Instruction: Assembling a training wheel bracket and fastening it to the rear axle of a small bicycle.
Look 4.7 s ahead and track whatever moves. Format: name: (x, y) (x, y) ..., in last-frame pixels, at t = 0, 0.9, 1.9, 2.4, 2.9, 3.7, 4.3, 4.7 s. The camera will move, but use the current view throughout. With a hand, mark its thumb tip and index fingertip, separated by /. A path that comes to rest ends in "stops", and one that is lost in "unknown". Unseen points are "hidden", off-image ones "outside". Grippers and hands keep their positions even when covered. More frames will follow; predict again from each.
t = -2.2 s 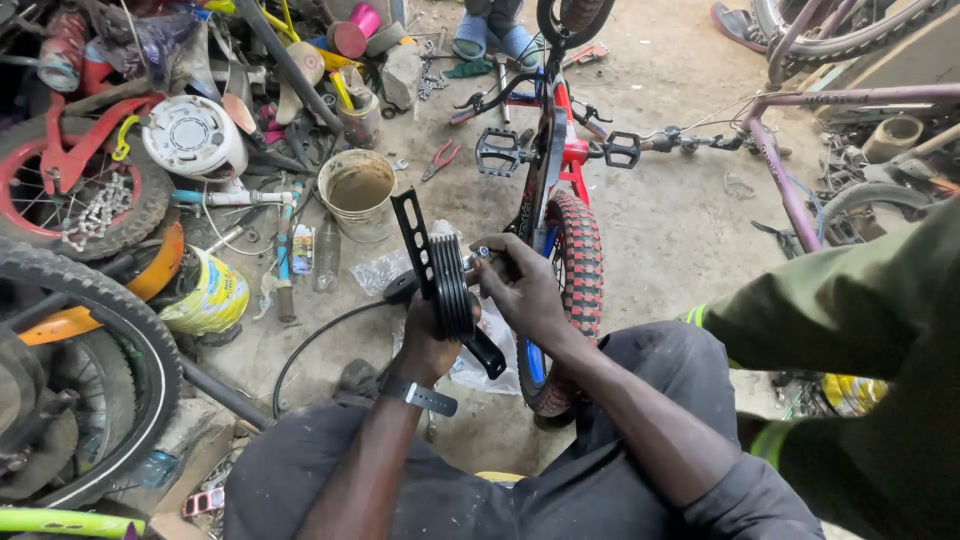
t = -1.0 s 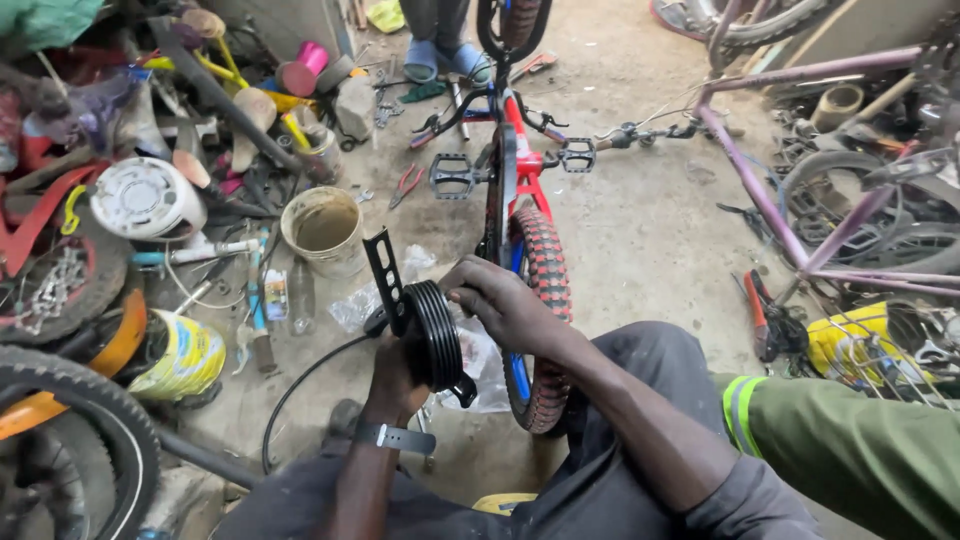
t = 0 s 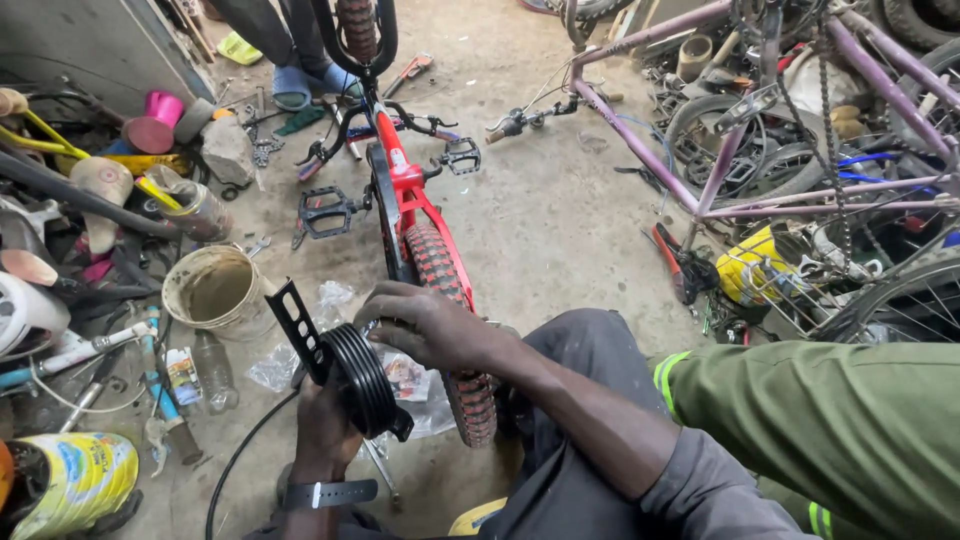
black plastic training wheel: (360, 380) (351, 347) (387, 365) (386, 364) (380, 352) (376, 362) stops
black slotted metal bracket: (307, 343) (296, 312) (338, 325) (338, 326) (322, 319) (330, 322) (331, 325) (340, 312)
left hand: (335, 361)/(348, 354) (324, 333)/(334, 320) (361, 335)/(367, 342) (357, 341)/(362, 342) (345, 337)/(352, 337) (355, 342)/(357, 343) (355, 340)/(359, 341) (358, 342)/(364, 341)
right hand: (376, 336)/(361, 328) (449, 228)/(472, 174) (383, 313)/(374, 309) (378, 324)/(371, 319) (414, 291)/(424, 235) (369, 337)/(361, 328) (374, 329)/(361, 325) (373, 329)/(364, 329)

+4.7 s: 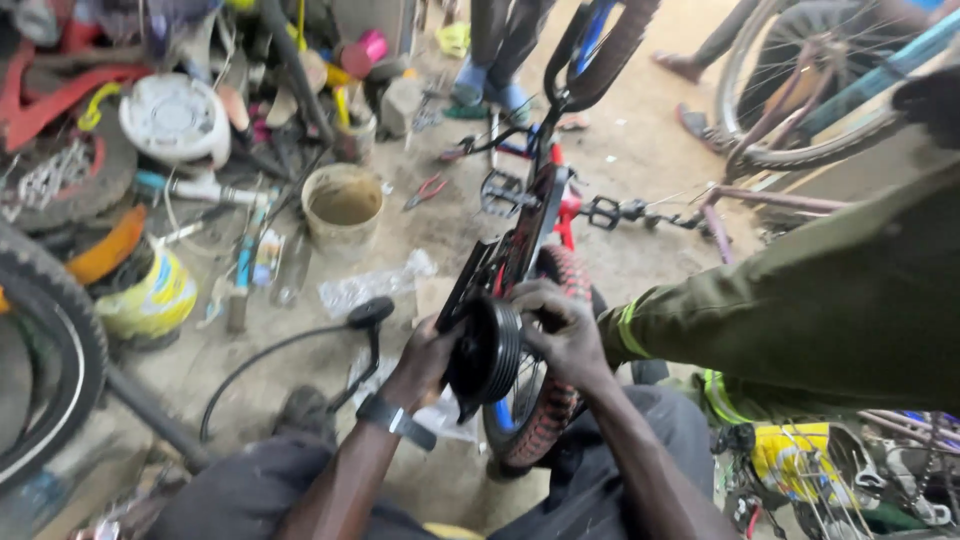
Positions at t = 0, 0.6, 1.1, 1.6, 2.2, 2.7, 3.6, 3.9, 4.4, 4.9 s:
black plastic training wheel: (486, 351) (457, 336) (473, 327) (465, 343) (455, 334) (458, 330) (438, 351) (450, 362) (451, 355) (412, 299)
black slotted metal bracket: (465, 288) (435, 282) (448, 277) (445, 285) (438, 278) (435, 276) (419, 297) (429, 303) (429, 301) (372, 261)
silver axle bolt: hidden hidden hidden (499, 308) (492, 297) hidden hidden hidden (483, 334) hidden
left hand: (467, 321)/(468, 323) (442, 311)/(449, 313) (477, 312)/(469, 310) (470, 322)/(462, 323) (452, 318)/(456, 315) (460, 317)/(461, 310) (431, 336)/(447, 334) (442, 338)/(443, 336) (453, 325)/(447, 331) (388, 276)/(385, 283)
right hand: (519, 319)/(514, 315) (563, 250)/(557, 253) (526, 292)/(503, 274) (492, 316)/(494, 297) (517, 292)/(505, 286) (546, 282)/(538, 258) (480, 328)/(481, 318) (481, 329)/(484, 315) (505, 304)/(491, 299) (462, 316)/(456, 317)

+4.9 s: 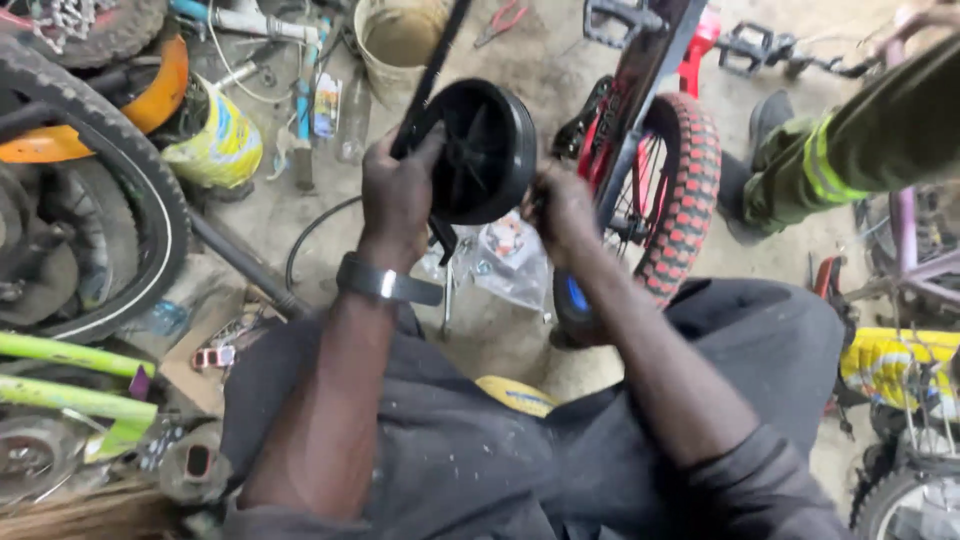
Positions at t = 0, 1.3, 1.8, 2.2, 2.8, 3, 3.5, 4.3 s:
black plastic training wheel: (475, 152) (432, 206) (482, 296) (481, 273) (488, 290) (462, 278) stops
black slotted metal bracket: (422, 98) (411, 98) (471, 198) (477, 185) (494, 202) (442, 190) (420, 191) (426, 191)
silver axle bolt: hidden (529, 179) (583, 280) (548, 267) (552, 282) (532, 265) (515, 256) (519, 252)
small silver nut: hidden hidden hidden hidden hidden (587, 294) (575, 283) (579, 269)
left hand: (444, 120)/(440, 130) (419, 206)/(465, 175) (506, 272)/(536, 242) (481, 254)/(511, 227) (466, 257)/(495, 230) (462, 256)/(490, 230) (456, 251)/(483, 225) (465, 253)/(495, 226)
right hand: (537, 173)/(530, 174) (535, 168)/(535, 174) (601, 277)/(586, 250) (563, 266)/(555, 254) (567, 281)/(555, 265) (605, 265)/(545, 238) (592, 283)/(546, 243) (584, 274)/(550, 236)

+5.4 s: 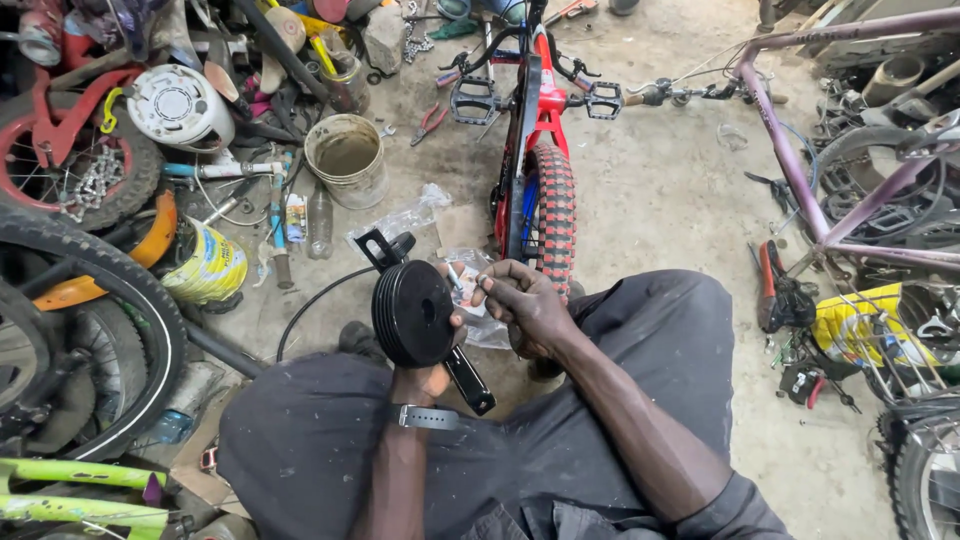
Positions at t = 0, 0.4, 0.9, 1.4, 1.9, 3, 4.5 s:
black plastic training wheel: (414, 314) (426, 313) (425, 309) (434, 311) stops
black slotted metal bracket: (381, 255) (392, 257) (390, 253) (398, 258) (404, 257) (403, 255) (407, 264)
silver axle bolt: (454, 278) (464, 279) (463, 275) (466, 281) (474, 280) (477, 279) (452, 315)
left hand: (423, 291)/(449, 270) (426, 292)/(449, 271) (429, 293)/(454, 269) (429, 295)/(453, 270) (428, 296)/(453, 271) (435, 309)/(456, 291) (447, 309)/(456, 309)
right hand: (488, 279)/(482, 272) (478, 292)/(482, 288) (470, 290)/(475, 278) (462, 285)/(465, 272) (472, 287)/(475, 269) (481, 282)/(476, 280) (464, 313)/(447, 307)

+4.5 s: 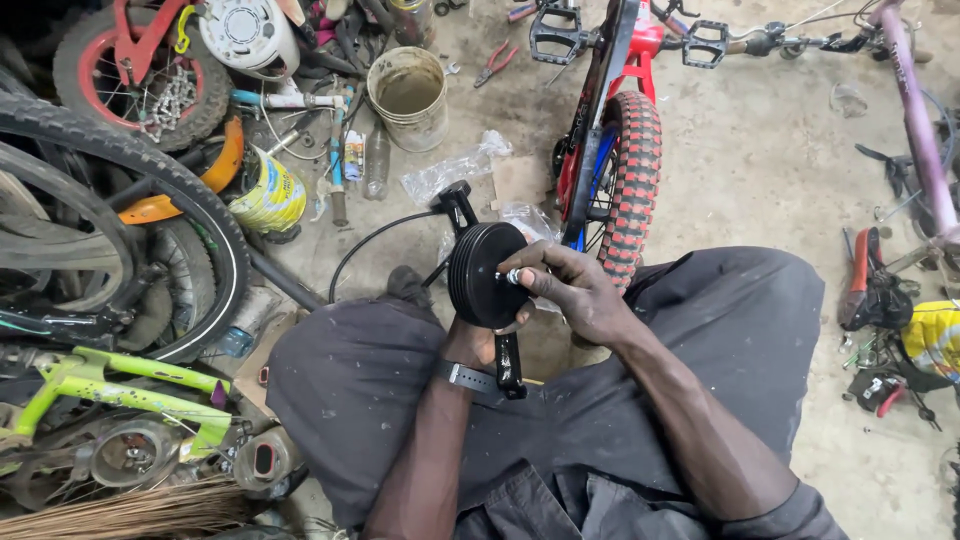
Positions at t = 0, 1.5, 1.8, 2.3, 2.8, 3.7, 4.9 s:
black plastic training wheel: (489, 274) (506, 230) (492, 254) (485, 257) (486, 272) (378, 376) (361, 354)
black slotted metal bracket: (462, 216) (383, 252) (340, 258) (341, 255) (389, 228) (215, 429) (305, 468)
silver axle bolt: (509, 276) (501, 228) (481, 257) (467, 266) (480, 274) (371, 386) (369, 359)
left hand: (498, 267)/(508, 269) (384, 239)/(417, 232) (321, 236)/(358, 254) (338, 235)/(364, 250) (429, 256)/(409, 235) (346, 398)/(358, 372) (362, 362)/(359, 352)
right hand: (521, 275)/(503, 267) (548, 233)/(549, 250) (514, 258)/(522, 266) (482, 286)/(494, 271) (513, 262)/(520, 277) (418, 336)/(422, 353) (456, 314)/(453, 302)

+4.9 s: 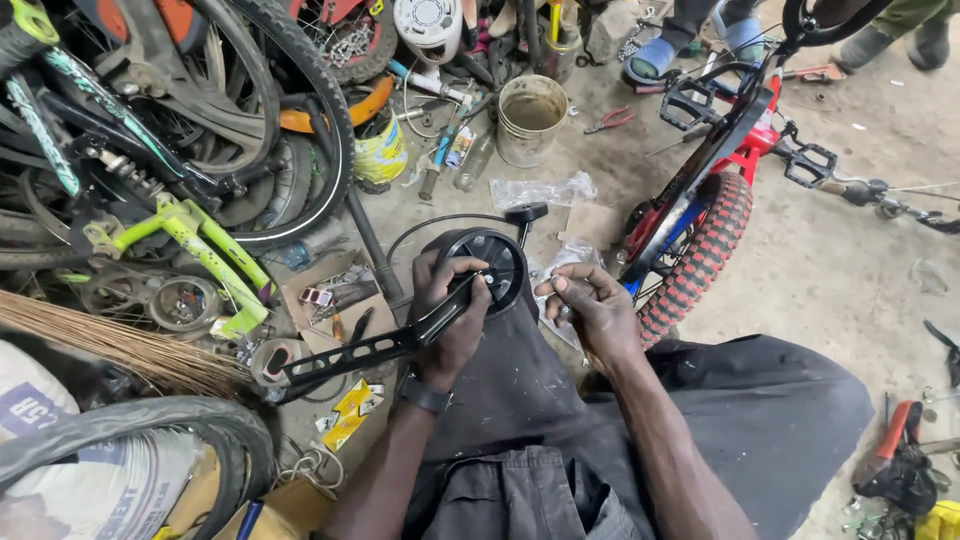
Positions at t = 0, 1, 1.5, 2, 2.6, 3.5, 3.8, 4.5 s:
black slotted metal bracket: (402, 341) (400, 347) (394, 319) (384, 320) (390, 330) (428, 363) (435, 371) (483, 408)
silver axle bolt: (487, 279) (483, 274) (481, 277) (479, 278) (481, 284) (485, 293) (489, 293) (505, 308)
small silver nut: hidden hidden (556, 275) (548, 275) (497, 284) (489, 294) (497, 294) (512, 309)
left hand: (480, 279)/(484, 268) (476, 283)/(480, 262) (471, 283)/(478, 267) (468, 289)/(475, 273) (470, 293)/(474, 275) (486, 309)/(485, 285) (487, 307)/(486, 287) (497, 313)/(510, 290)
right hand: (560, 281)/(560, 272) (492, 283)/(490, 266) (562, 272)/(552, 256) (548, 281)/(538, 259) (492, 294)/(491, 271) (492, 303)/(492, 288) (498, 303)/(501, 293) (510, 316)/(519, 315)

